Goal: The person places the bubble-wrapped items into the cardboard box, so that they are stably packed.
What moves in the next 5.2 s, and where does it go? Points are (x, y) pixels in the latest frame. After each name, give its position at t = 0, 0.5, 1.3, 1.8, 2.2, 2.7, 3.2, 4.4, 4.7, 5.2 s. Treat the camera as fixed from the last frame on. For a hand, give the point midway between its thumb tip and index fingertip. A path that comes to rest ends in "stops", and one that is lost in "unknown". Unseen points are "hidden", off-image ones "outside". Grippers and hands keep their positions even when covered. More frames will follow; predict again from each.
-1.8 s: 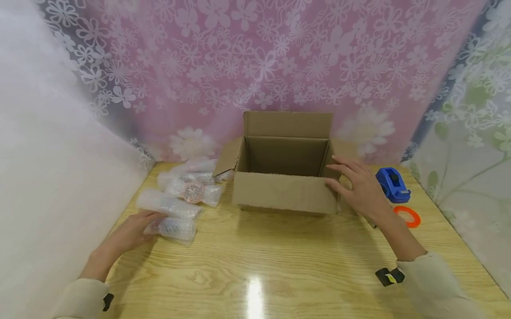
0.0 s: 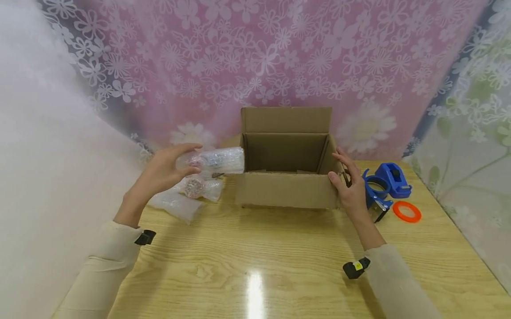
bubble-wrapped bottle with blue and pink print: (212, 161) (266, 156) (287, 162) (288, 167) hidden hidden hidden hidden hidden hidden
large white bubble-wrapped cylinder: (175, 204) (175, 204) (175, 204) (175, 204) (175, 204) (175, 204) (175, 204) (178, 207) (176, 218) (180, 219)
left hand: (207, 159) (257, 154) (281, 163) (282, 166) (282, 165) (271, 156) (225, 166) (176, 205) (177, 209) (177, 219)

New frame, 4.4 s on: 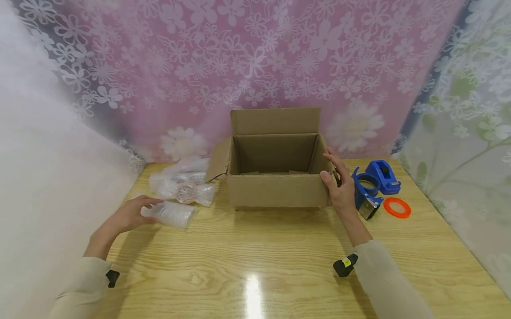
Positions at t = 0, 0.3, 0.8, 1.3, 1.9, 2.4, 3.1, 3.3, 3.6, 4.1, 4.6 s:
large white bubble-wrapped cylinder: (168, 213) (166, 224) (170, 225) (171, 215) (167, 179) (209, 151) (252, 142) (267, 144) (285, 150) (287, 155) (285, 160)
left hand: (168, 211) (169, 215) (169, 225) (169, 215) (165, 179) (202, 153) (241, 144) (256, 144) (274, 149) (277, 154) (276, 159)

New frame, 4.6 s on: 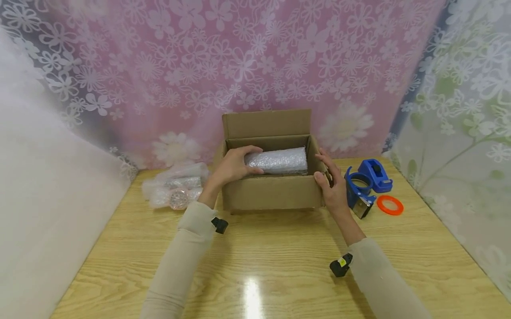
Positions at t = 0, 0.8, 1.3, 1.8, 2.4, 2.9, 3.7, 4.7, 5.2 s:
large white bubble-wrapped cylinder: (276, 161) (272, 171) stops
bubble-wrapped round orange-pink item: (179, 198) (179, 198) (179, 198) (179, 198) (179, 198) (183, 200) (183, 208) (159, 174) (182, 160)
left hand: (269, 161) (271, 161) (266, 154) (225, 154) (190, 174) (187, 198) (186, 206) (163, 171) (183, 158)

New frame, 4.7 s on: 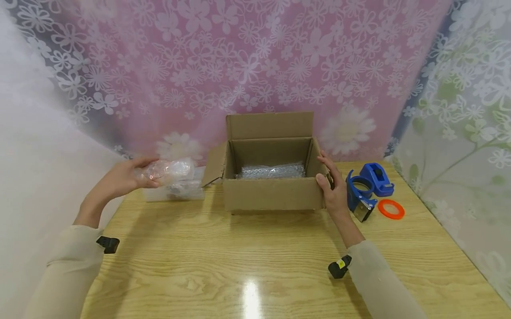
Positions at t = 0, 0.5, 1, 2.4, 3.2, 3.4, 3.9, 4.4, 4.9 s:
bubble-wrapped round orange-pink item: (164, 172) (186, 159) (229, 152) (279, 168) (271, 177) stops
left hand: (167, 170) (187, 157) (229, 151) (276, 167) (277, 164) (275, 161) (245, 148) (207, 156) (177, 171)

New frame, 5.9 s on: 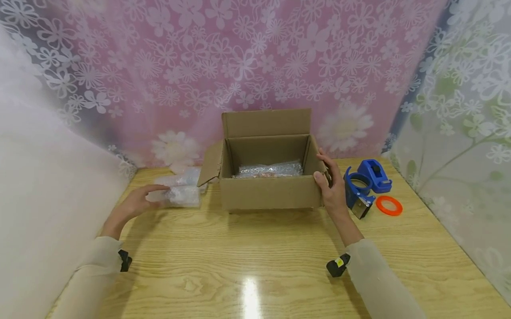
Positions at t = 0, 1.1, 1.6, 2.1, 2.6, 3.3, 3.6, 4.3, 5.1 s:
bubble-wrapped white bottle with dark marking: (172, 197) (165, 190) (159, 169) (186, 149) (233, 140) (275, 152) (280, 157) (278, 164) (271, 164)
left hand: (173, 196) (166, 192) (160, 169) (184, 151) (229, 142) (270, 150) (273, 155) (273, 162) (262, 145)

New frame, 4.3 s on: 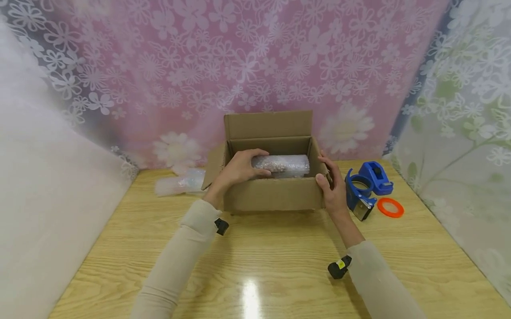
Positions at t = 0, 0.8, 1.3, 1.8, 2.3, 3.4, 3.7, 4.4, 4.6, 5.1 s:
small bubble-wrapped pale pink bottle: (178, 184) (178, 184) (178, 184) (178, 184) (185, 184) (183, 193) (177, 182) (187, 149) (204, 147) (257, 150)
left hand: (275, 163) (264, 146) (211, 143) (192, 166) (190, 183) (183, 193) (177, 181) (183, 149) (200, 147) (250, 149)

